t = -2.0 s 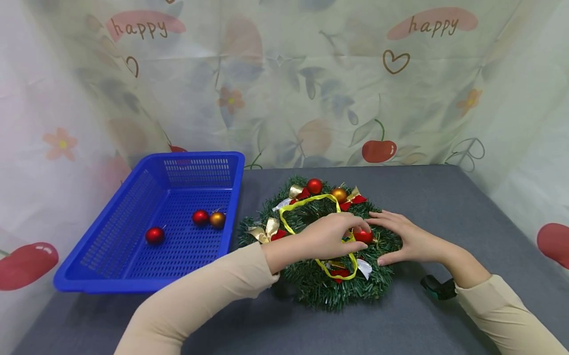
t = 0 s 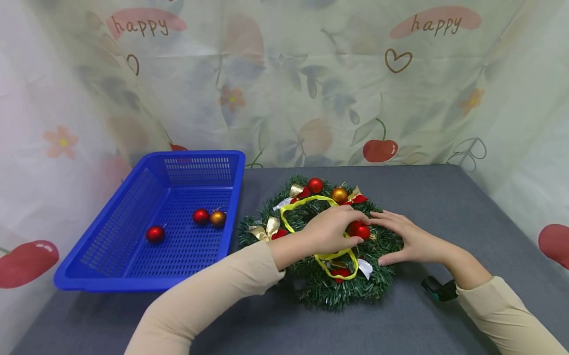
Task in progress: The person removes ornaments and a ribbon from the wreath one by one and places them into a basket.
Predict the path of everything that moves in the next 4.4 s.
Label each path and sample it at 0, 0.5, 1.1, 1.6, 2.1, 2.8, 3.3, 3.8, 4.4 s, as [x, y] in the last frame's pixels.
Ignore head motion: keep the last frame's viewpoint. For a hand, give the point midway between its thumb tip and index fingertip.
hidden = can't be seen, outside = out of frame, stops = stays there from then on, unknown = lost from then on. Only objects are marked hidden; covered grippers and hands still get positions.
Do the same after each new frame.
red ball ornament: [360, 231] [352, 227] [333, 221] [317, 219] [304, 215] [280, 207] [277, 205] [272, 204] [258, 195]
left hand: [363, 231] [355, 227] [336, 221] [321, 218] [309, 215] [285, 205] [282, 205] [278, 203] [263, 194]

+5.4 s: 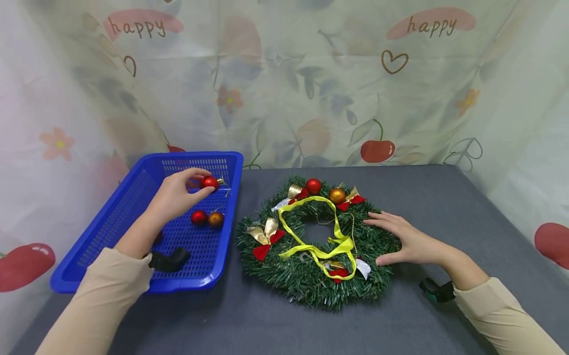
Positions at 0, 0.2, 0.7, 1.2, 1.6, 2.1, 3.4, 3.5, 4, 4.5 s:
red ball ornament: [209, 184] [208, 186] [221, 207] stops
left hand: [215, 182] [214, 185] [214, 189] [237, 181] [280, 185] [313, 184] stops

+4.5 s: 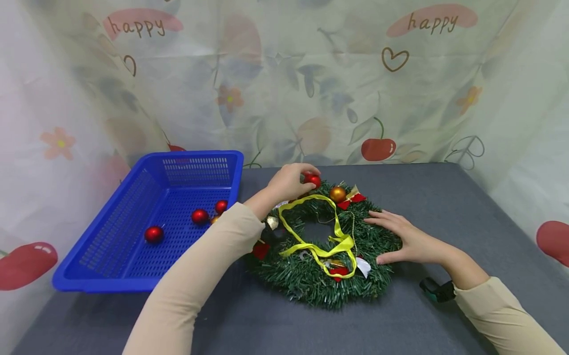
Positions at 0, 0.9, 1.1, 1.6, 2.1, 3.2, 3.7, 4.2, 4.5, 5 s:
red ball ornament: [313, 180] [302, 182] [301, 182] [295, 185] [280, 187] [231, 180] [203, 178] [201, 187] [203, 194] [188, 214]
left hand: [316, 181] [307, 181] [306, 181] [299, 184] [284, 185] [233, 177] [207, 175] [205, 185] [207, 191] [219, 184]

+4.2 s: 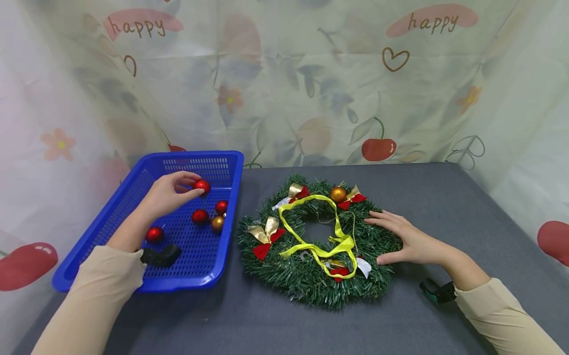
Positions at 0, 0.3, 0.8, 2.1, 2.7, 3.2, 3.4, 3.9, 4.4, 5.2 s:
red ball ornament: [201, 187] [203, 195] [188, 215] stops
gold ball ornament: [338, 194] [338, 194] [338, 194] [338, 194] [338, 193] [337, 195] [337, 194] [336, 191] [327, 187] [310, 186]
left hand: [205, 185] [207, 191] [219, 184] [335, 200] [343, 192] [340, 194] [340, 194] [338, 190] [331, 187] [312, 185]

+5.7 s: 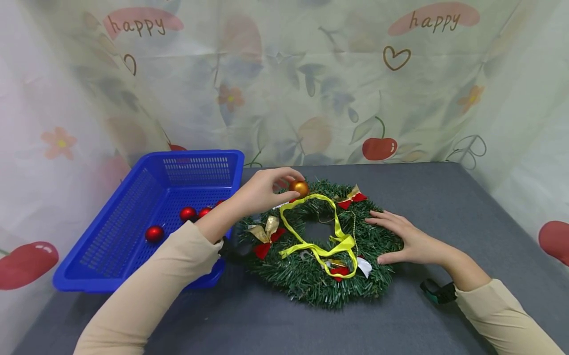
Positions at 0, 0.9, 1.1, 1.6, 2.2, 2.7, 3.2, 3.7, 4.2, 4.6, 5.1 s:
gold ball ornament: [300, 189] [264, 188] [255, 187] [238, 186] [217, 182] [207, 182] [206, 188] [207, 197] [219, 216] stops
left hand: [301, 189] [266, 187] [257, 186] [239, 185] [219, 181] [210, 180] [210, 186] [213, 195] [212, 196] [226, 191] [272, 208]

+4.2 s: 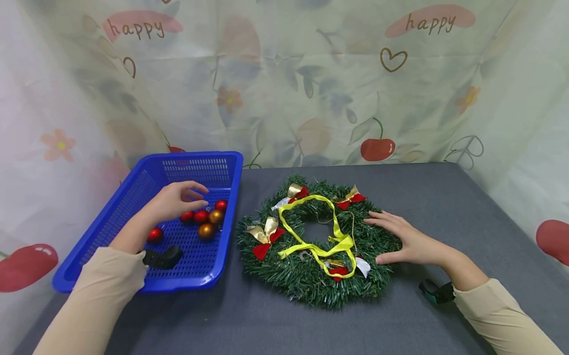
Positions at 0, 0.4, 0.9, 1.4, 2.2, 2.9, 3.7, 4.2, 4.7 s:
yellow ribbon: [323, 240] [323, 240] [323, 240] [323, 240] [323, 240] [323, 238] [324, 234] [321, 224] [317, 217]
left hand: [211, 198] [225, 192] [271, 209] [305, 229] [316, 244] [312, 250] [317, 241] [315, 225] [308, 216]

